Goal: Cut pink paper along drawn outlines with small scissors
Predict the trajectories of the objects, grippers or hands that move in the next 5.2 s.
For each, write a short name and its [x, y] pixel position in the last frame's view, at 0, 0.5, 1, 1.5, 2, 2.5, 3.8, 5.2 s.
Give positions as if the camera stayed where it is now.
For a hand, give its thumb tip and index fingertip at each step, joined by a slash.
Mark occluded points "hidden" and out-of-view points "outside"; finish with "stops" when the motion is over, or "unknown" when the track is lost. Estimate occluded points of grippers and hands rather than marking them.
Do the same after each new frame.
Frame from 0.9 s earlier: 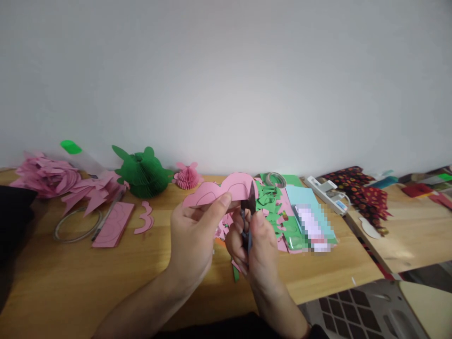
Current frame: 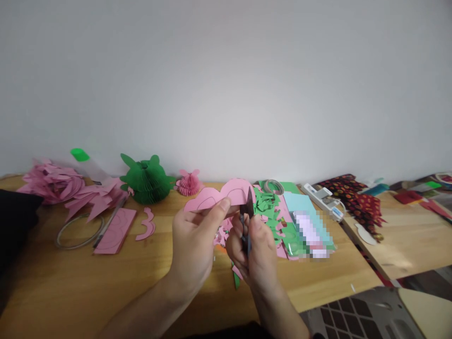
left hand: [230, 198]/[235, 205] [230, 199]/[236, 205] [231, 198]/[234, 205] [231, 196]/[231, 209] [230, 196]/[230, 208] [230, 195]/[224, 208] unknown

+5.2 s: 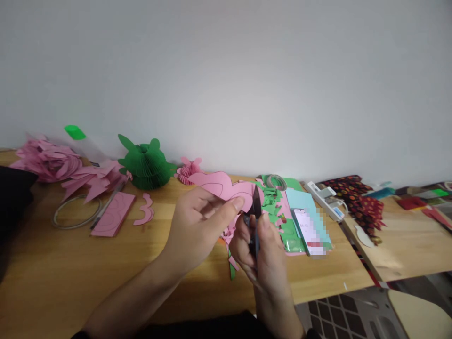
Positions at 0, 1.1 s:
scalloped pink paper with drawn outlines: [227, 189] [233, 178]
left hand: [241, 198]/[237, 215] [234, 192]/[229, 207]

